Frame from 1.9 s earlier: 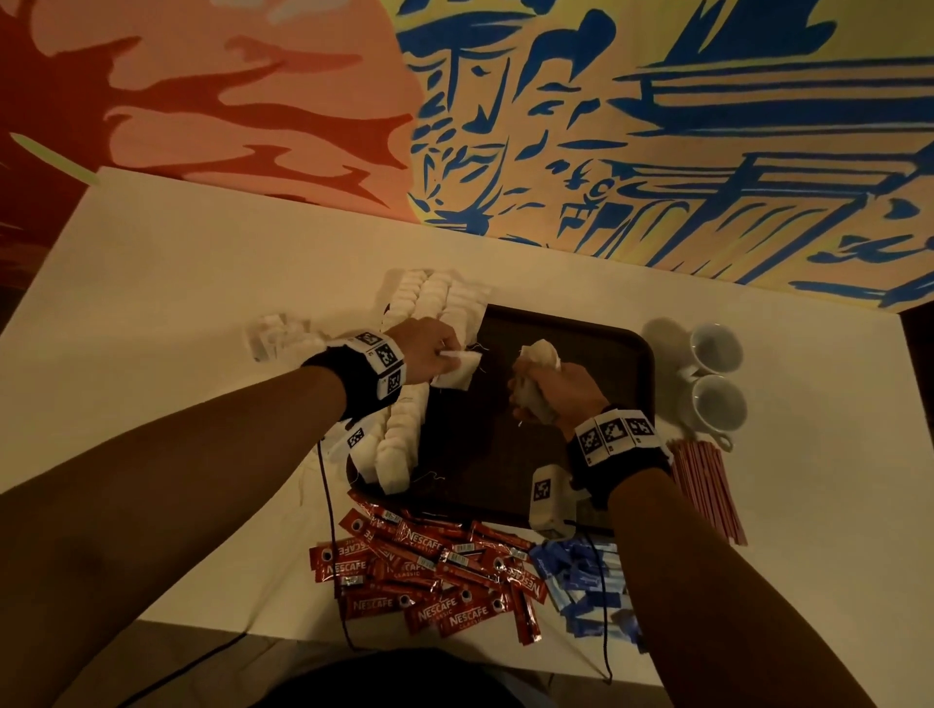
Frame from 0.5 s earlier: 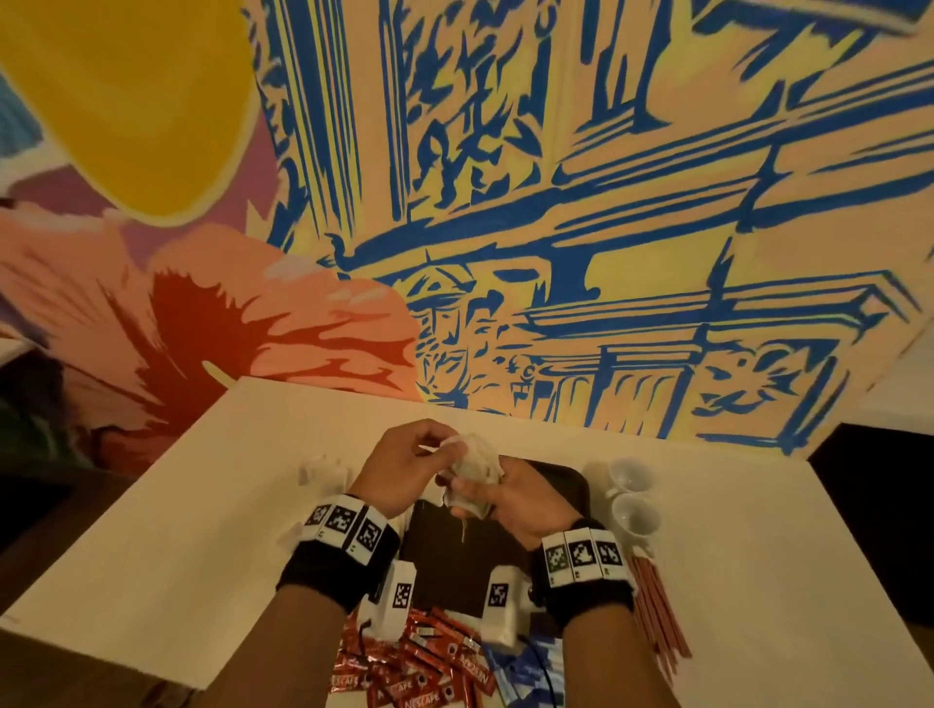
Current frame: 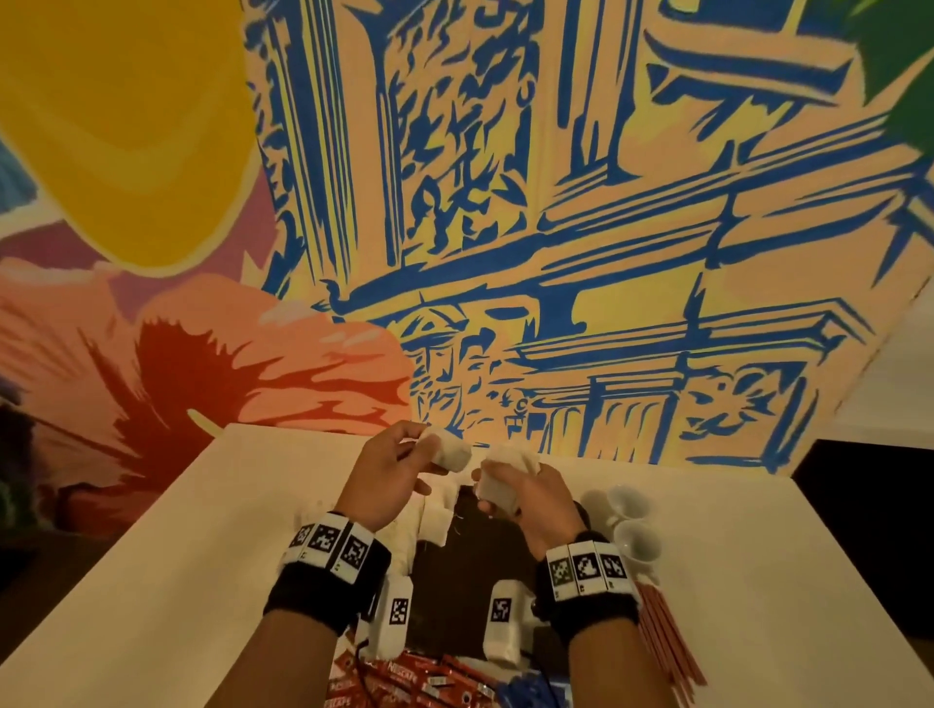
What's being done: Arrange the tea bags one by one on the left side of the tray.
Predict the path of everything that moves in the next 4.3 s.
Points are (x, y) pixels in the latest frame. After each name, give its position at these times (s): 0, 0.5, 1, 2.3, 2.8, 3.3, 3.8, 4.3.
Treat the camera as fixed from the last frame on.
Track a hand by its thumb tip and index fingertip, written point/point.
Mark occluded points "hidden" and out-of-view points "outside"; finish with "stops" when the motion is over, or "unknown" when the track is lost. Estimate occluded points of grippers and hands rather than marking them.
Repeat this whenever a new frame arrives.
bunch of white tea bags: (502, 480) (428, 456) (462, 499) (484, 517) (456, 483) (431, 457) (476, 443) (499, 463)
white tea bag: (451, 453) (386, 444) (366, 473) (439, 522) (431, 528) stops
white tea bag: hidden hidden hidden hidden hidden hidden (431, 449) (457, 484)
left hand: (433, 438)/(435, 442) (384, 438)/(385, 440) (359, 463)/(360, 464) (427, 518)/(433, 517) (421, 458)/(424, 468) (403, 466)/(401, 462) (434, 436)/(436, 438) (435, 466)/(440, 462)
right hand: (484, 461)/(489, 461) (393, 457)/(401, 453) (458, 478)/(440, 478) (479, 514)/(482, 507) (438, 481)/(440, 475) (412, 444)/(410, 444) (453, 458)/(451, 441) (482, 476)/(479, 464)

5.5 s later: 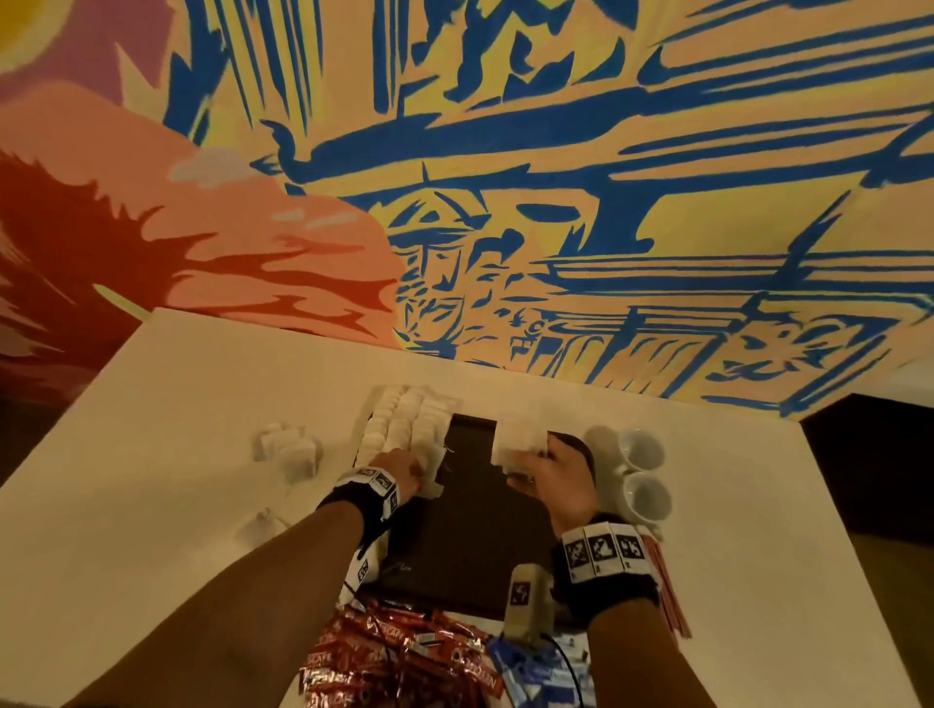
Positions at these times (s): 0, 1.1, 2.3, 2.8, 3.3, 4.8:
bunch of white tea bags: (518, 444) (531, 455) (644, 480) (536, 519) (513, 469) (476, 452)
white tea bag: hidden hidden (503, 468) (451, 446) (441, 462) hidden
left hand: (424, 477)/(422, 478) (497, 449)/(497, 445) (488, 452)/(490, 470) (437, 423)/(440, 442) (443, 432)/(448, 440) (458, 422)/(468, 426)
right hand: (513, 455)/(513, 435) (509, 459)/(509, 431) (620, 443)/(610, 444) (515, 494)/(496, 489) (505, 449)/(490, 453) (465, 423)/(475, 408)

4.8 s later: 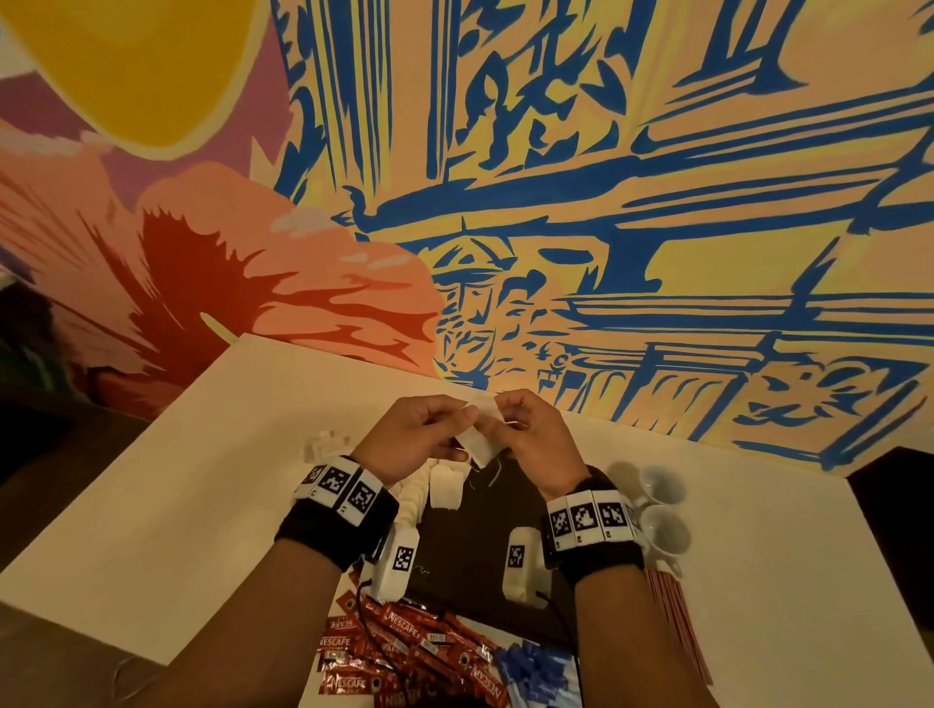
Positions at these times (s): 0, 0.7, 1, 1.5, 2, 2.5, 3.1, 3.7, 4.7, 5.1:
bunch of white tea bags: (482, 432) (459, 444) (439, 457) (440, 492) (443, 500) (413, 497) (413, 497) (413, 497) hidden hidden
stack of white tea bags: (328, 445) (328, 445) (328, 445) (328, 445) (328, 445) (328, 445) (328, 445) (333, 448) (378, 517) (477, 538)
white tea bag: hidden hidden hidden (300, 516) (299, 518) (303, 503) (364, 456) (413, 454) (435, 507) hidden
left hand: (470, 411)/(479, 418) (460, 427)/(461, 432) (434, 430)/(436, 439) (300, 460)/(306, 460) (307, 520)/(290, 508) (310, 519)/(298, 522) (325, 440)/(329, 467) (349, 462)/(308, 441) (386, 514)/(387, 503) (495, 551)/(478, 517)
right hand: (477, 416)/(487, 406) (463, 460)/(467, 449) (447, 463)/(451, 466) (445, 509)/(451, 508) (448, 509)/(460, 503) (388, 455)/(398, 448) (368, 454)/(372, 458) (416, 449)/(407, 453) (439, 489)/(425, 494) (492, 482)/(445, 498)

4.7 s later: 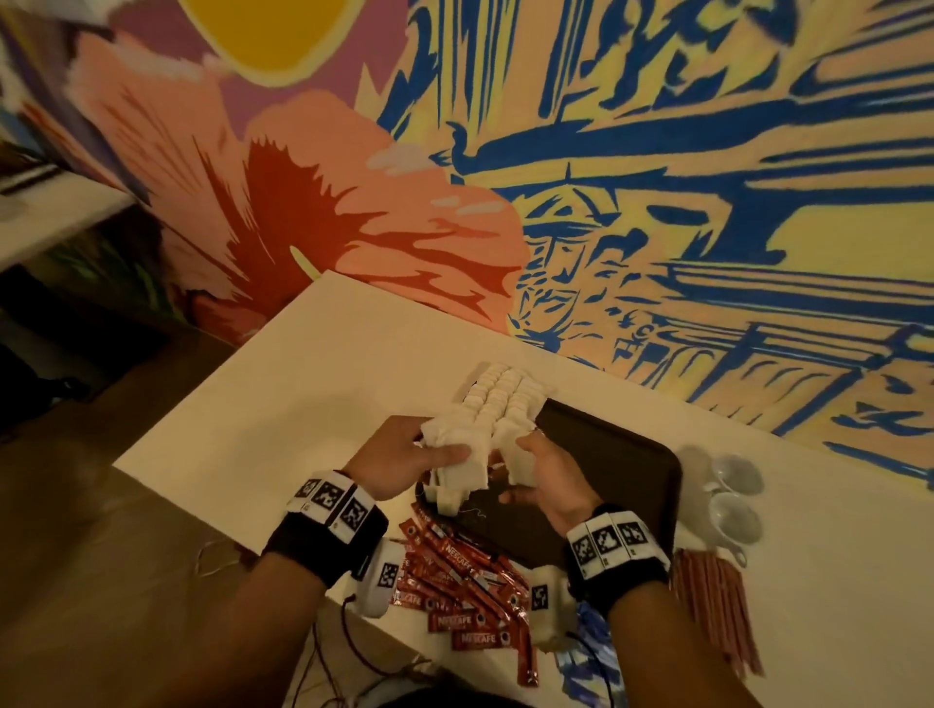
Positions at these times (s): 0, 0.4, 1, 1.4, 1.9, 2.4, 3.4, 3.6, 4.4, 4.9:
stack of white tea bags: (458, 453) (559, 489) (628, 465) (673, 457) (698, 447) (612, 419) (598, 463) (585, 458) (543, 485) (526, 482)
white tea bag: hidden hidden hidden hidden (609, 441) (557, 419) (510, 459) stops
left hand: (467, 451)/(468, 441) (582, 501)/(562, 467) (623, 466)/(595, 408) (655, 479)/(651, 454) (614, 444)/(604, 438) (562, 400)/(560, 415) (515, 462)/(507, 456) (506, 447)/(507, 444) (505, 482)/(500, 467) (508, 468)/(499, 449)
right hand: (518, 437)/(502, 440) (580, 436)/(528, 445) (630, 472)/(607, 458) (662, 471)/(660, 436) (681, 429)/(668, 414) (575, 422)/(575, 403) (593, 466)/(586, 457) (578, 454)/(566, 455) (551, 466)/(550, 468) (524, 469)/(522, 468)

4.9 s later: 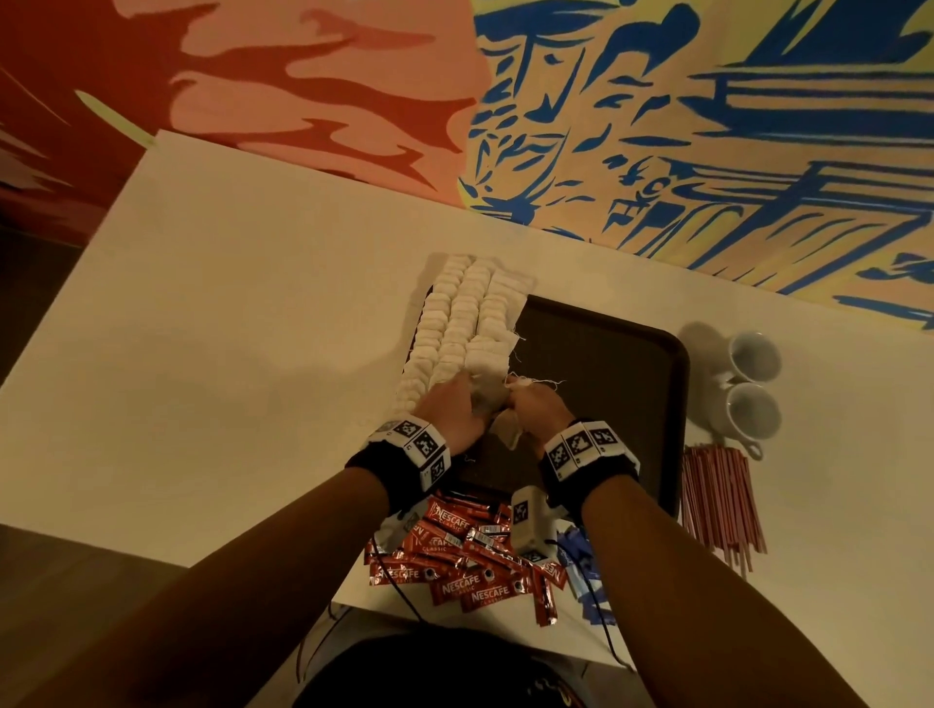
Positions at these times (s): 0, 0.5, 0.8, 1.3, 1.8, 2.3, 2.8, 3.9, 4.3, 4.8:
stack of white tea bags: (514, 410) (515, 400) (519, 388) (520, 368) (533, 358) (559, 371) (601, 430) (760, 442) (682, 485) (659, 459)
white tea bag: (486, 390) (486, 375) (487, 370) (488, 358) (490, 349) hidden hidden hidden hidden hidden
white tea bag: hidden hidden hidden hidden hidden hidden hidden (669, 523) (638, 513) (542, 436)
left hand: (494, 407)/(476, 378) (482, 401)/(466, 354) (492, 387)/(471, 343) (493, 376)/(475, 330) (495, 366)/(480, 326) (550, 383)/(530, 341) (580, 447)/(577, 401) (635, 491)/(637, 452) (619, 489)/(600, 460) (529, 401)/(516, 399)
right hand: (511, 398)/(506, 392) (512, 389)/(506, 378) (524, 372)/(515, 365) (521, 350)/(503, 343) (536, 339)/(526, 326) (569, 327)/(532, 347) (636, 364)/(577, 368) (749, 414)/(715, 410) (641, 488)/(633, 469) (640, 435)/(632, 434)

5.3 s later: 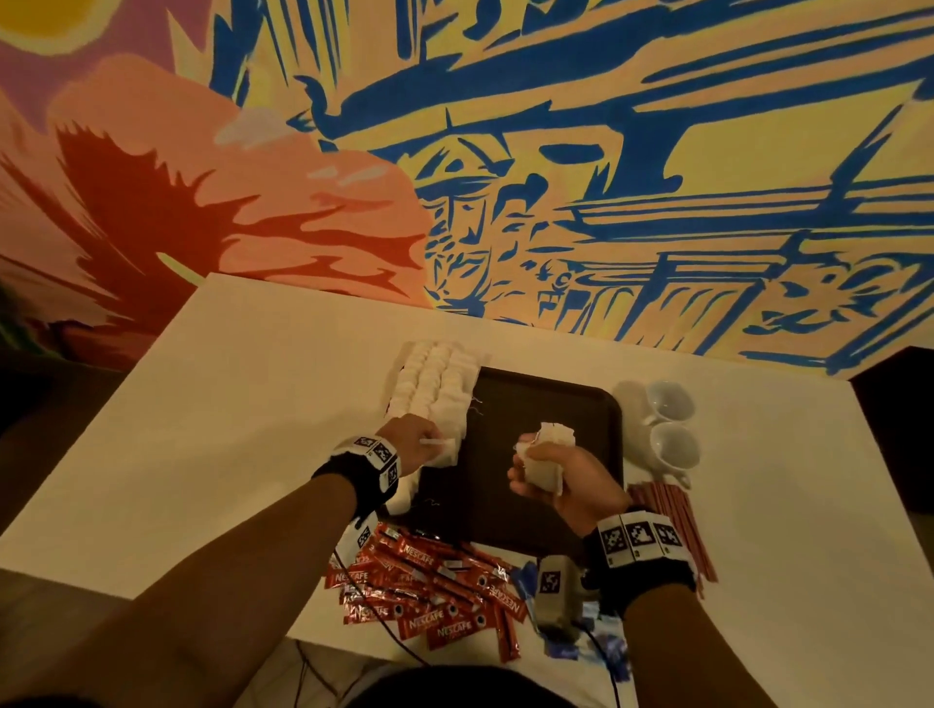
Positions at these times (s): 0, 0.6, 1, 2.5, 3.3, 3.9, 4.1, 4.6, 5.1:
stack of white tea bags: (546, 455) (522, 455) (517, 437) (555, 504) (519, 456) (520, 471) (518, 469) (511, 447) (505, 443)
white tea bag: hidden hidden hidden (494, 459) (467, 441) (438, 455) (443, 466) stops
left hand: (438, 446)/(439, 447) (445, 434)/(448, 428) (447, 418)/(448, 406) (502, 476)/(500, 483) (465, 434)/(465, 415) (432, 447)/(436, 444) (441, 456)/(444, 453) (438, 438)/(443, 424) (487, 430)/(488, 429)
right hand: (525, 448)/(519, 441) (515, 447)/(505, 441) (505, 429)/(510, 421) (507, 495)/(508, 488) (480, 456)/(485, 457) (512, 470)/(502, 454) (509, 466)/(501, 454) (495, 443)/(504, 432) (488, 438)/(484, 427)

